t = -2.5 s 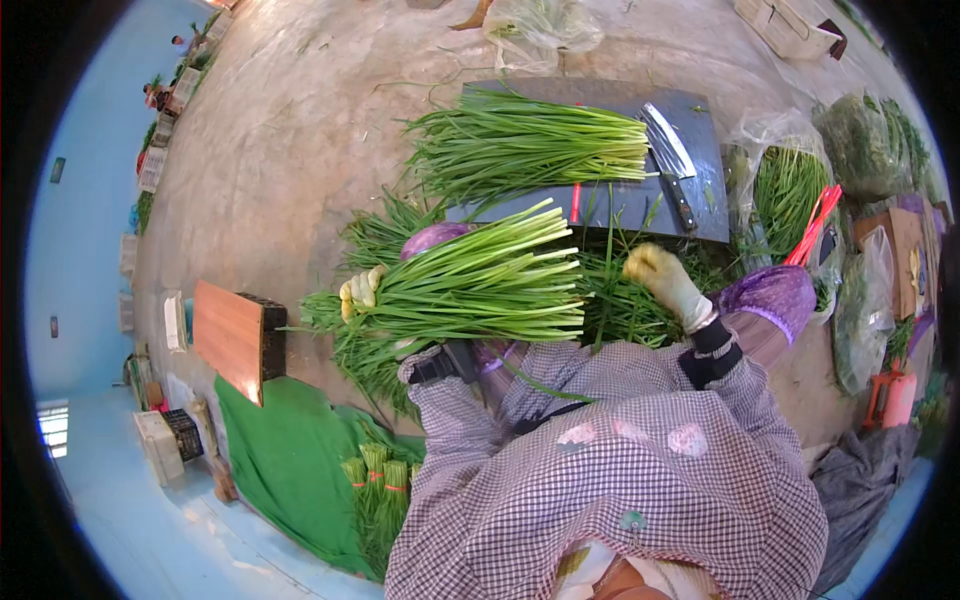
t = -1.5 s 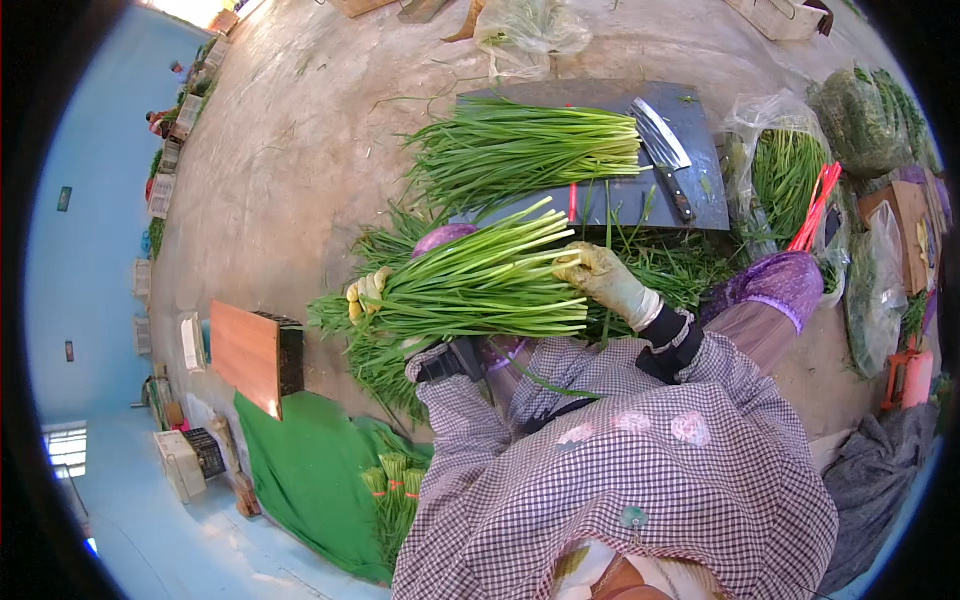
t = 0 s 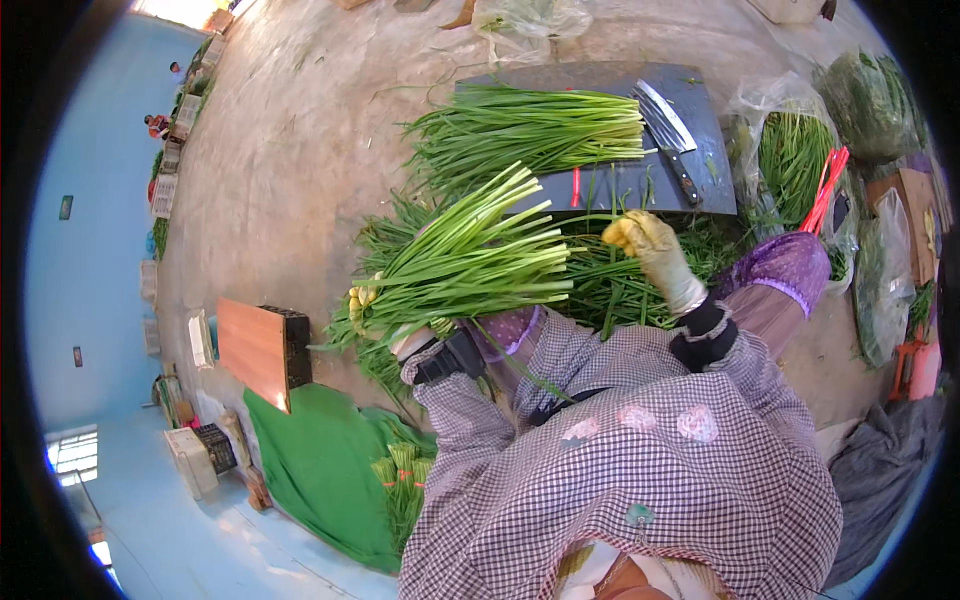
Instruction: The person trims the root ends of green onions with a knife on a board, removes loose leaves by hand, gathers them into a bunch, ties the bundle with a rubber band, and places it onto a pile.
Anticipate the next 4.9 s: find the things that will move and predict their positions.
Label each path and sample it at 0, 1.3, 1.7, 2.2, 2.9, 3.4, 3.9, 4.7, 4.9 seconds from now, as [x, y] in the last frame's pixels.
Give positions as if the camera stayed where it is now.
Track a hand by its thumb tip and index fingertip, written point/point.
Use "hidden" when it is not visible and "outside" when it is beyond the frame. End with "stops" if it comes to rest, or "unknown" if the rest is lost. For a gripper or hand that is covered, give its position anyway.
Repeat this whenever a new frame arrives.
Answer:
bunch of green onions: [453, 264] [448, 257] [448, 255] [448, 255] [450, 246] stops
left hand: [351, 301]/[355, 301] [348, 291]/[358, 299] [344, 295]/[359, 305] [350, 302]/[363, 293] [348, 295]/[356, 291] [353, 293]/[363, 277] stops
right hand: [620, 233]/[609, 240] [534, 241]/[515, 232] [529, 246]/[515, 239] [642, 221]/[617, 229] [590, 221]/[589, 239] [641, 261]/[655, 252] [546, 261]/[554, 248] [647, 280]/[657, 270] [573, 282]/[562, 287]

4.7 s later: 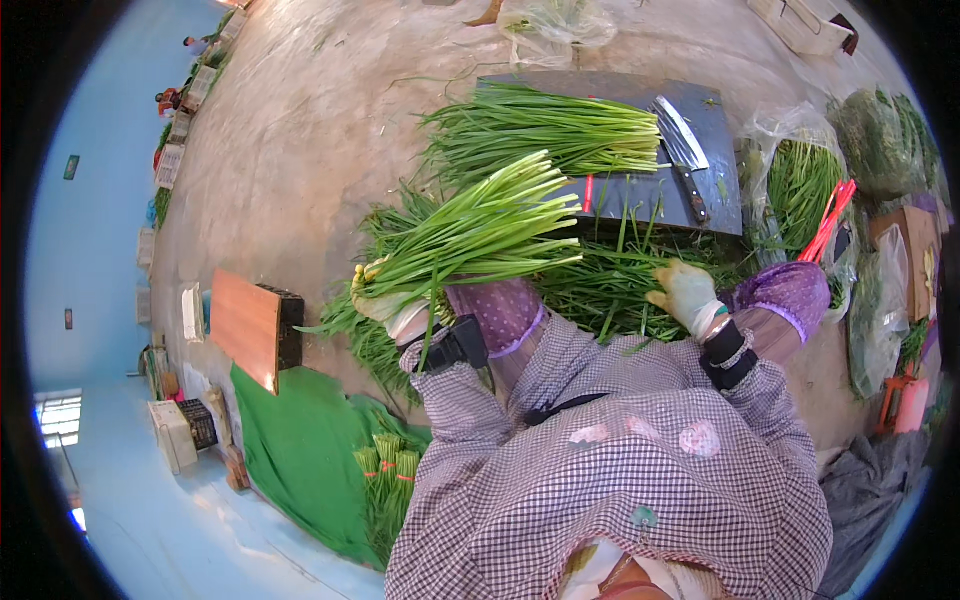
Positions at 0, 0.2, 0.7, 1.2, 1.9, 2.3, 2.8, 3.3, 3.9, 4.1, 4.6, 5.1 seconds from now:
left hand: [355, 273]/[367, 269] [352, 273]/[366, 268] [355, 272]/[370, 260] [364, 266]/[372, 259] [365, 266]/[375, 255] [373, 263]/[383, 255] [367, 270]/[380, 263] [358, 266]/[363, 261] [357, 266]/[358, 261] [353, 271]/[354, 263] stops
right hand: [649, 292]/[660, 282] [581, 286]/[568, 290] [519, 356]/[510, 356] [571, 258]/[588, 215] [564, 238]/[555, 253] [590, 289]/[577, 257] [602, 225]/[592, 204] [553, 227]/[540, 206] [608, 238]/[599, 230] [613, 219]/[602, 229] [581, 247]/[577, 240] [675, 265]/[681, 261]

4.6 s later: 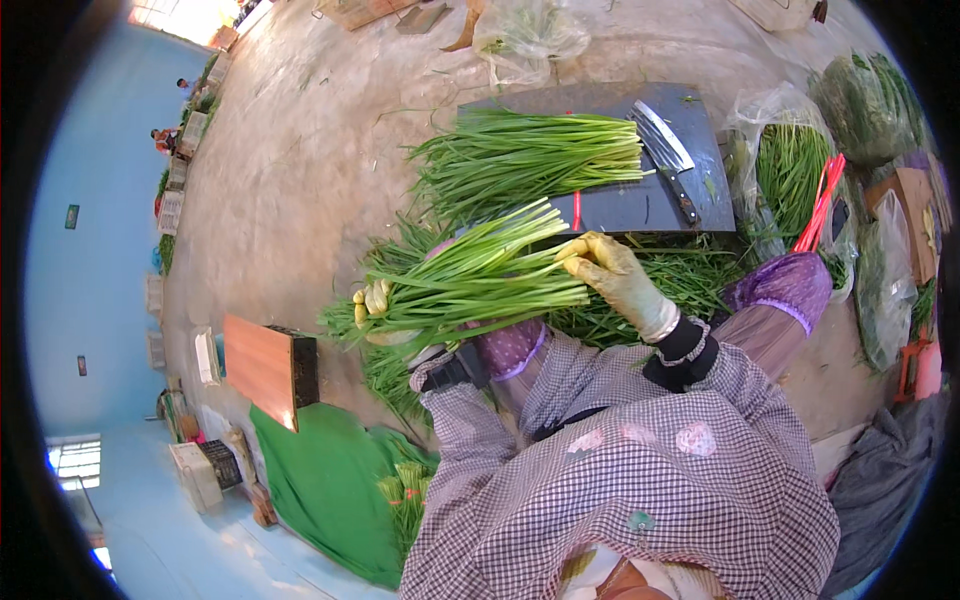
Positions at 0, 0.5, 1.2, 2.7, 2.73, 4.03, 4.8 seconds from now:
left hand: [357, 308]/[358, 304] [361, 313]/[359, 307] [363, 306]/[367, 301] [363, 309]/[362, 305] [364, 307]/[363, 303] [368, 302]/[378, 287] [365, 299]/[368, 298]
right hand: [571, 267]/[568, 260] [670, 270]/[676, 266] [571, 278]/[575, 265] [632, 283]/[640, 258] [626, 279]/[632, 256] [558, 225]/[546, 219] [549, 258]/[539, 262]

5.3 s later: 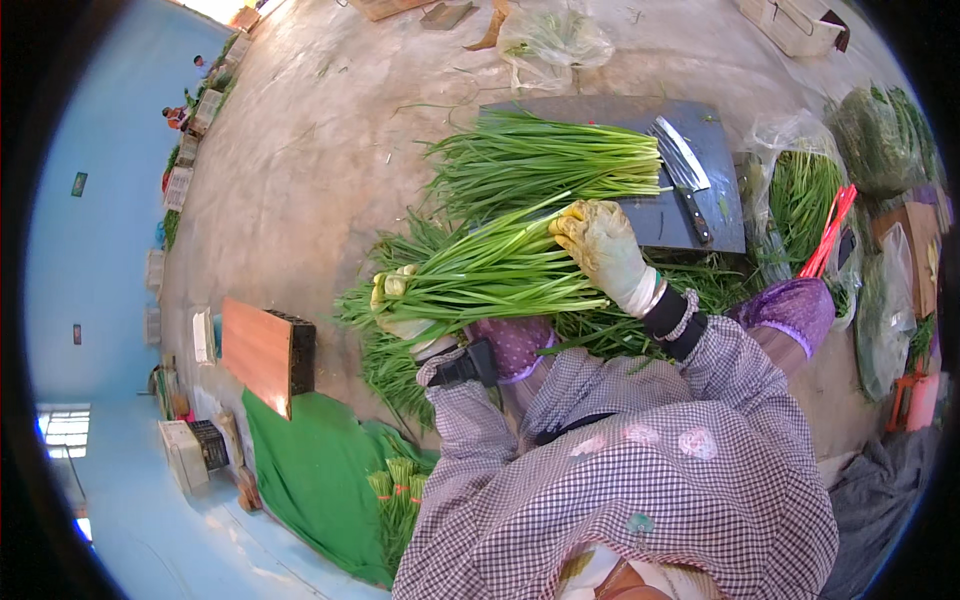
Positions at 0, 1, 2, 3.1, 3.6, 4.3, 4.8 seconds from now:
bunch of green onions: [483, 279] [488, 276] [475, 281] [460, 249] [464, 235] [520, 226] [535, 216]
left hand: [378, 283]/[383, 282] [377, 293]/[378, 287] [365, 296]/[365, 292] [338, 244]/[344, 240] [340, 229]/[349, 226] [396, 145]/[414, 136] [446, 145]/[466, 144]
right hand: [552, 246]/[555, 231] [636, 269]/[640, 267] [594, 275]/[605, 271] [623, 247]/[630, 214] [650, 206]/[633, 214] [654, 195]/[577, 189] [622, 308]/[585, 296]

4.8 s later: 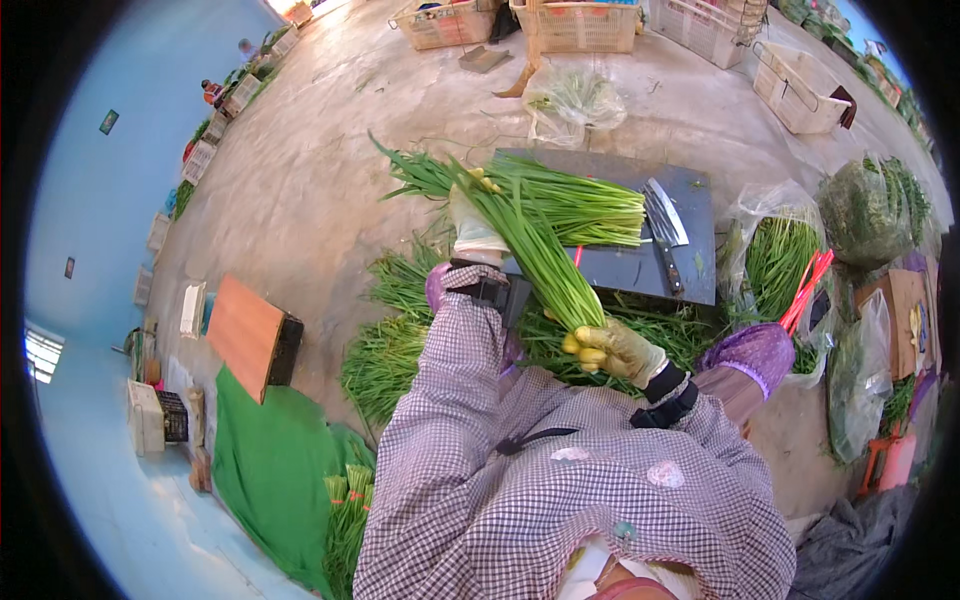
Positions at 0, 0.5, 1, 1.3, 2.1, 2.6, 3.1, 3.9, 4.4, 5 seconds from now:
bunch of green onions: [525, 243] [705, 273] [747, 216] [573, 215] [516, 218] [505, 239] [491, 240] [518, 214] [536, 212] [541, 208]
bunch of green onions: [573, 206] [573, 206] [573, 206] [573, 206] [573, 206] [573, 206] [573, 206] [573, 206] [573, 206] [549, 198]
left hand: [462, 172]/[479, 174] [476, 187]/[496, 176] [697, 293]/[717, 300] [670, 261]/[689, 253] [536, 222]/[552, 198] [540, 234]/[538, 222] [528, 226]/[522, 221] [557, 205]/[558, 194] [438, 182]/[422, 187] [597, 240]/[590, 184]
right hand: [588, 329]/[558, 319] [805, 338]/[798, 308] [783, 307]/[797, 273] [703, 322]/[702, 278] [664, 277]/[662, 257] [615, 299]/[623, 273] [592, 275]/[601, 267] [611, 263]/[607, 227] [625, 205]/[623, 201] [639, 183]/[643, 169]

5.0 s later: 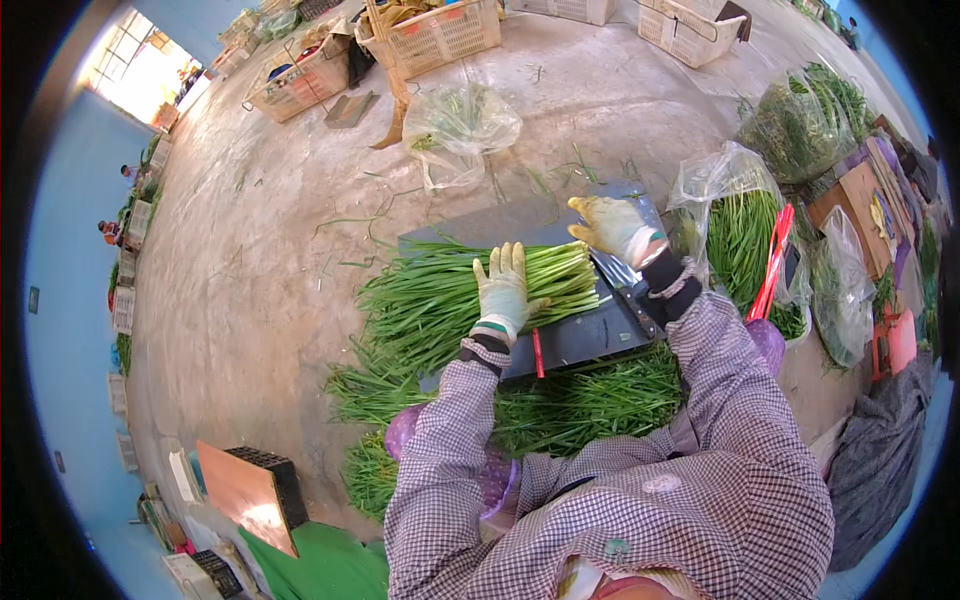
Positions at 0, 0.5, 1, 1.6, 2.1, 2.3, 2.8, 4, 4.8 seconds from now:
bunch of green onions: [473, 292] [475, 299] [463, 304] [463, 301] [465, 306] [468, 306] [472, 309] [461, 314] [471, 308]
bunch of green onions: [477, 279] [475, 287] [459, 296] [461, 294] [466, 300] [468, 301] [470, 305] [455, 311] [468, 305]
red tie band: [537, 349] [537, 349] [537, 349] [537, 349] [537, 349] [537, 349] [537, 349] [543, 310] [548, 340]
left hand: [545, 303]/[516, 244] [547, 312]/[518, 261] [541, 322]/[511, 254] [537, 325]/[509, 277] [536, 327]/[509, 254] [536, 325]/[509, 256] [539, 321]/[516, 265] [545, 329]/[514, 272] [539, 329]/[517, 271]
right hand: [574, 231]/[572, 207] [531, 228]/[536, 211] [520, 273]/[534, 273] [546, 314]/[518, 261] [545, 315]/[525, 271] [547, 285]/[541, 239] [626, 272]/[629, 260] [506, 263]/[508, 254] [572, 339]/[568, 330]

